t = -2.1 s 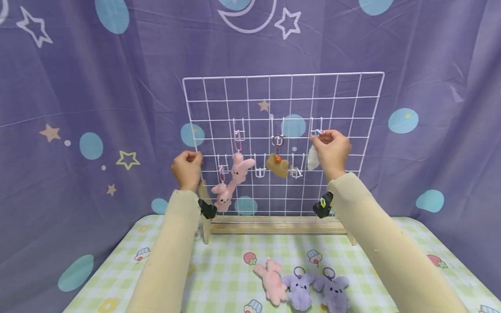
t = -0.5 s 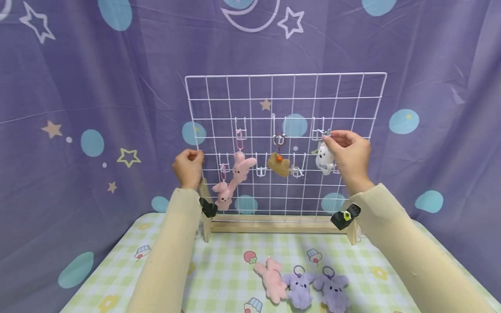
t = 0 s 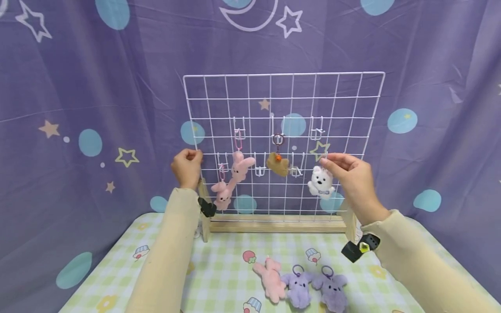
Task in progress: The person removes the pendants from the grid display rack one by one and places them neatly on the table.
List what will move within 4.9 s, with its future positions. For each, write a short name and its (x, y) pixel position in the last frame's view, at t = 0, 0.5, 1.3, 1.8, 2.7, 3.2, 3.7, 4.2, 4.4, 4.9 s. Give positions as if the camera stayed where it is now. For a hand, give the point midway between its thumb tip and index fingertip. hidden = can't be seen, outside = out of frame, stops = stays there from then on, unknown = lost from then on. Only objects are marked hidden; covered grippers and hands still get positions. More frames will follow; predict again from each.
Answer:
white plush bear pendant: (321, 182) (303, 216) (262, 279) (250, 294) (250, 288) (250, 282) (248, 279) stops
right hand: (316, 159) (297, 195) (252, 257) (240, 273) (240, 267) (241, 261) (236, 259) (253, 220) (264, 197) (280, 156)

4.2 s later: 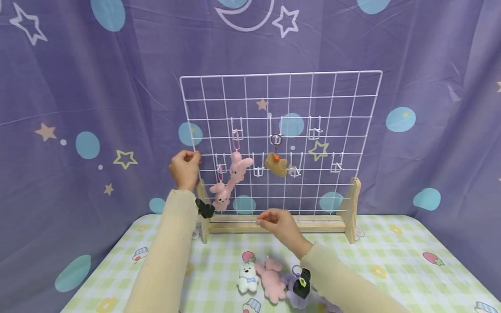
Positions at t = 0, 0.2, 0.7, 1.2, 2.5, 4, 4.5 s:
brown plush capybara pendant: (276, 164) (276, 164) (276, 164) (276, 164) (279, 166) (290, 260) (267, 283)
right hand: (251, 221) (263, 198) (278, 156) (277, 139) (279, 139) (287, 238) (262, 263)

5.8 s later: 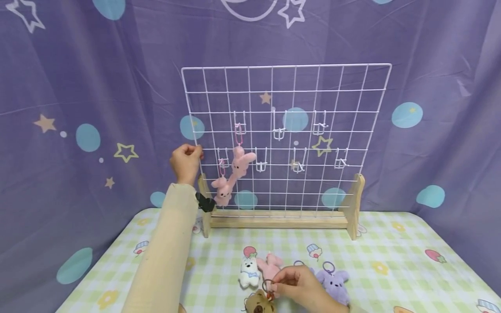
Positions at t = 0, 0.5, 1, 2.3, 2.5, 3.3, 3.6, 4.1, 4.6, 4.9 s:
pink plush bunny pendant: (241, 162) (241, 162) (241, 162) (241, 162) (241, 162) (242, 162) (242, 158) (243, 160) (250, 183) (261, 203)
right hand: (266, 287) (269, 276) (270, 236) (243, 142) (239, 141) (233, 134) (233, 127) (233, 126) (240, 152) (251, 173)

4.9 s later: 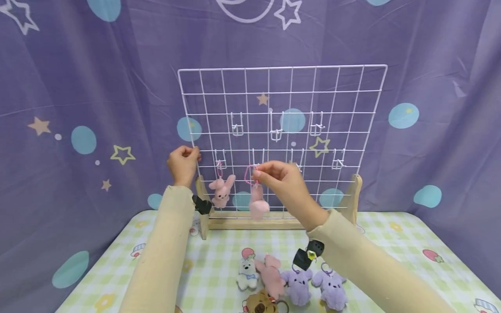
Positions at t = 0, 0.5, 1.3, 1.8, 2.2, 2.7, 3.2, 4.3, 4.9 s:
pink plush bunny pendant: (258, 204) (281, 247) (289, 306) stops
right hand: (249, 174) (271, 218) (287, 290) (291, 312) (287, 301) (280, 292) (273, 288) (258, 240) (237, 203)

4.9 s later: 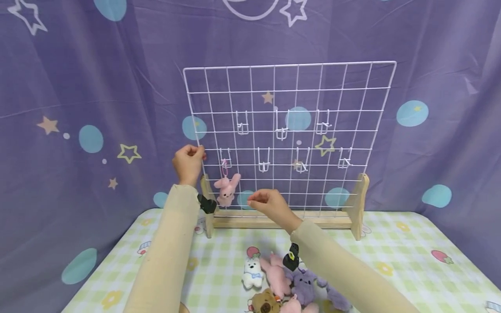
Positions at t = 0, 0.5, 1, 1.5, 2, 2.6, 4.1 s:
pink plush bunny pendant: (226, 191) (226, 191) (226, 192) (225, 193) (233, 188) (229, 188) (271, 241)
right hand: (242, 202) (227, 174) (218, 170) (218, 170) (222, 164) (218, 159) (260, 207)

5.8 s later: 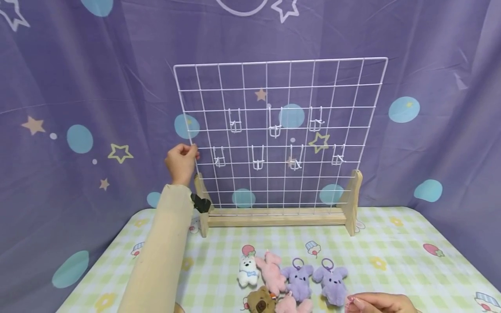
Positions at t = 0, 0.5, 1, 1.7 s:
pink plush bunny pendant: hidden (338, 307) (327, 305) (326, 304)
right hand: (346, 298) (329, 285) (314, 280) (310, 272)

